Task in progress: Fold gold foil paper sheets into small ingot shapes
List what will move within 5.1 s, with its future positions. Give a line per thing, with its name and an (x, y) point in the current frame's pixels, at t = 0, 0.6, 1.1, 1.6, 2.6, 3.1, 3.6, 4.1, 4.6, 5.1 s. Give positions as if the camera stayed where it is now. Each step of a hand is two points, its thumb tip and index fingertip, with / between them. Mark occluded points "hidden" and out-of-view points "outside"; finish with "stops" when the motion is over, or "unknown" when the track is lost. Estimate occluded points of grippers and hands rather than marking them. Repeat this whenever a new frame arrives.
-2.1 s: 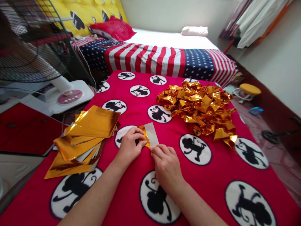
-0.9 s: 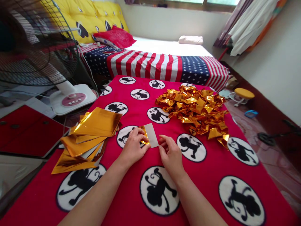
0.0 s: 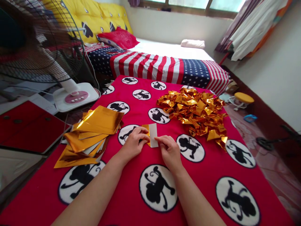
small folded gold foil sheet: (150, 135) (153, 137) (159, 138) stops
left hand: (147, 139)/(150, 142) (150, 144)/(150, 144) (151, 145)/(154, 148) (149, 145)/(153, 148) (152, 146)/(154, 145) (152, 146)/(154, 144) (152, 146)/(154, 145) (149, 140)/(151, 141) (151, 135)/(150, 137) (150, 143)/(148, 138)
right hand: (163, 143)/(154, 140) (161, 145)/(153, 145) (157, 148)/(154, 148) (159, 146)/(160, 150) (159, 146)/(159, 150) (167, 144)/(164, 146) (161, 145)/(159, 143) (158, 147)/(154, 146) stops

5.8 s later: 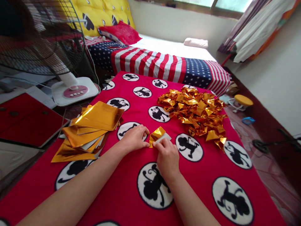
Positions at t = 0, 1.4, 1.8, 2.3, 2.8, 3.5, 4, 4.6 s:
small folded gold foil sheet: (159, 136) (157, 145) (157, 151) (152, 147) (153, 140) (156, 137) stops
left hand: (149, 145)/(147, 136) (148, 136)/(149, 140) (151, 138)/(151, 142) (147, 133)/(147, 134) (159, 129)/(160, 130) (156, 147)/(155, 148) (152, 145)/(151, 148) (151, 146)/(150, 150)
right hand: (157, 146)/(153, 146) (162, 138)/(163, 143) (161, 139)/(159, 143) (163, 143)/(158, 142) (160, 147)/(154, 149) (159, 147)/(155, 148) (159, 144)/(159, 147) (158, 143)/(157, 145)

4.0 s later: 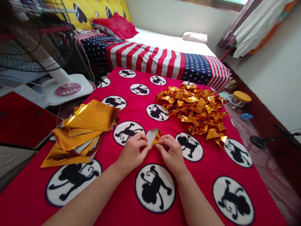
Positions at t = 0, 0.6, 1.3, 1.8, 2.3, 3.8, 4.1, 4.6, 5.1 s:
left hand: (150, 146)/(149, 149) (149, 146)/(149, 151) (149, 147)/(148, 151) (149, 147)/(153, 146) (149, 147)/(153, 145) (143, 144)/(147, 145) (149, 154)/(149, 155) (149, 149)/(150, 151) (147, 146)/(145, 150)
right hand: (158, 144)/(157, 148) (157, 143)/(155, 146) (156, 143)/(155, 145) (156, 142)/(156, 145) (158, 141)/(155, 143) (159, 144)/(151, 147) stops

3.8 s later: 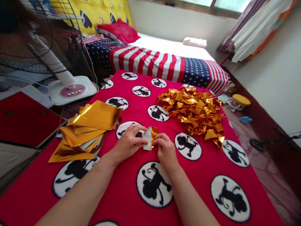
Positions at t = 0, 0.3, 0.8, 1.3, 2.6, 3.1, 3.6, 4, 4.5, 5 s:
left hand: (144, 142)/(148, 144) (150, 152)/(150, 153) (150, 147)/(151, 149) (148, 145)/(146, 148) (148, 144)/(154, 143) (148, 144)/(155, 143) (138, 143)/(151, 144) (136, 136)/(139, 136) (143, 137)/(143, 127) (145, 138)/(147, 139)
right hand: (159, 143)/(152, 146) (158, 145)/(153, 145) (157, 147)/(153, 146) (157, 147)/(153, 146) (157, 147)/(153, 146) (154, 148)/(153, 147) (156, 148)/(153, 147) (161, 143)/(157, 144) (161, 143)/(156, 144) (161, 140)/(156, 144)

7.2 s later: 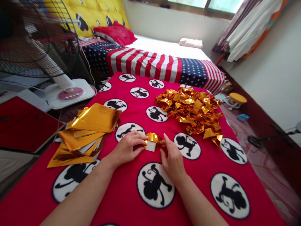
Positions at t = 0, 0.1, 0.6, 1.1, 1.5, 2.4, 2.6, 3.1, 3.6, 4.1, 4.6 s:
left hand: (144, 147)/(148, 147) (144, 147)/(148, 147) (145, 147)/(148, 147) (144, 146)/(149, 146) (142, 145)/(150, 144) (145, 140)/(148, 139) (145, 140)/(149, 139) (145, 139)/(148, 138) (146, 138)/(147, 137) (147, 136)/(148, 136) (147, 135)/(145, 137)
right hand: (164, 150)/(163, 135) (164, 149)/(165, 133) (161, 143)/(160, 136) (159, 150)/(156, 142) (158, 150)/(156, 141) (159, 143)/(157, 145) (159, 143)/(157, 143) stops

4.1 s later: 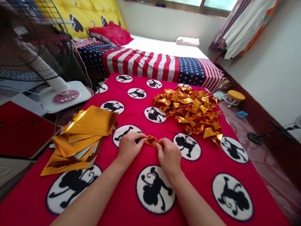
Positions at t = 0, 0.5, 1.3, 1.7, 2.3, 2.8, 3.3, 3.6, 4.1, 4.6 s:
right hand: (159, 144)/(158, 145) (159, 143)/(159, 145) (159, 143)/(159, 143) (159, 144)/(158, 142) (158, 141)/(156, 140) (158, 141)/(157, 145) (160, 141)/(159, 146) stops

